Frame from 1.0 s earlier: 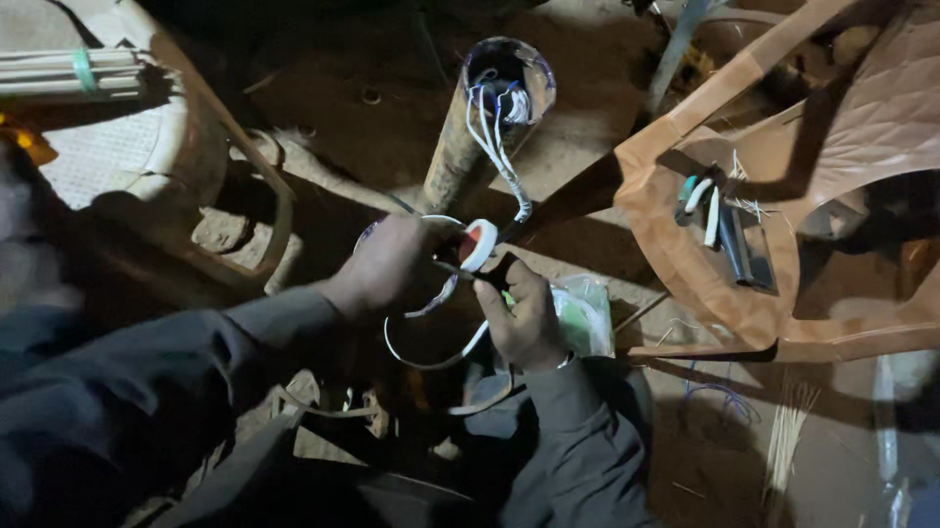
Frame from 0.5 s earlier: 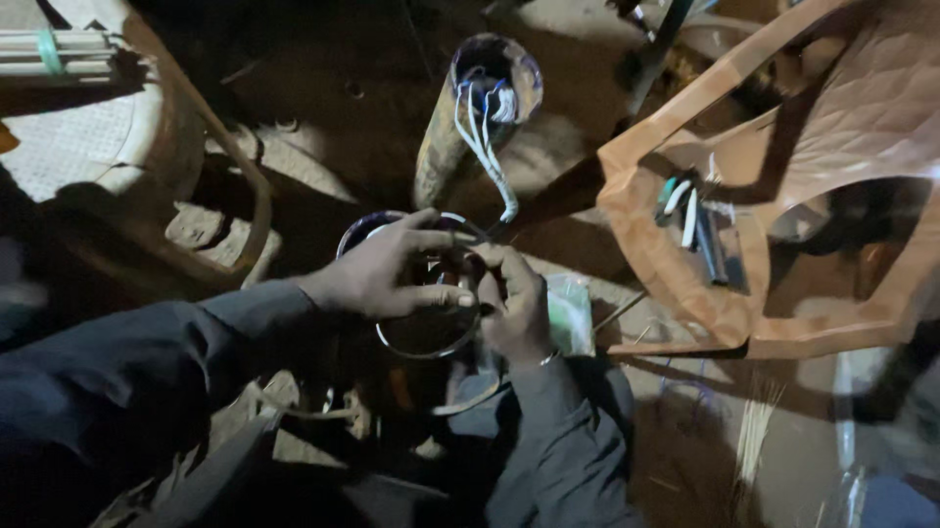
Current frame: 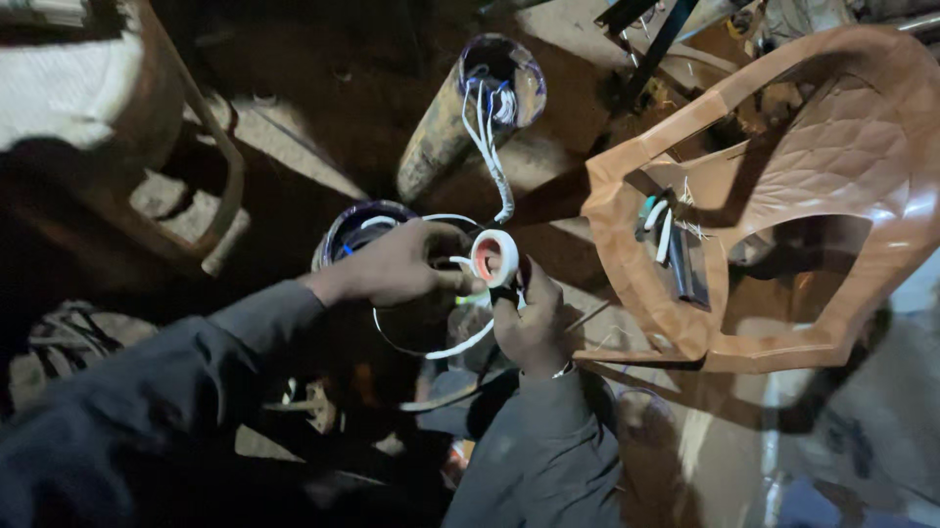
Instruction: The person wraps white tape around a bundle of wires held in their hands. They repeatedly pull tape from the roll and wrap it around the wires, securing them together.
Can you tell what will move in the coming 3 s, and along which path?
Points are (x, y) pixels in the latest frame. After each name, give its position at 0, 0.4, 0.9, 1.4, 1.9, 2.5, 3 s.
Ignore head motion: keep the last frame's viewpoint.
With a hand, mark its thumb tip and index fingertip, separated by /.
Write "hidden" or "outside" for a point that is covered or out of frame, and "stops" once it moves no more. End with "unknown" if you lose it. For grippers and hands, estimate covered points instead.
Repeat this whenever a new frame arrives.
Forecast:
white tape roll: (493, 258) (470, 245) (469, 224) (469, 276) (479, 233) (477, 289) (488, 232)
left hand: (472, 294)/(482, 263) (451, 270)/(463, 235) (470, 263)/(465, 255) (459, 277)/(456, 241) (460, 259)/(461, 203) (477, 296)/(478, 283) (488, 267)/(455, 251)
right hand: (497, 284)/(494, 263) (486, 279)/(499, 279) (493, 285)/(492, 260) (492, 263)/(492, 253) (483, 268)/(485, 261) (496, 269)/(495, 255) (506, 279)/(496, 269)

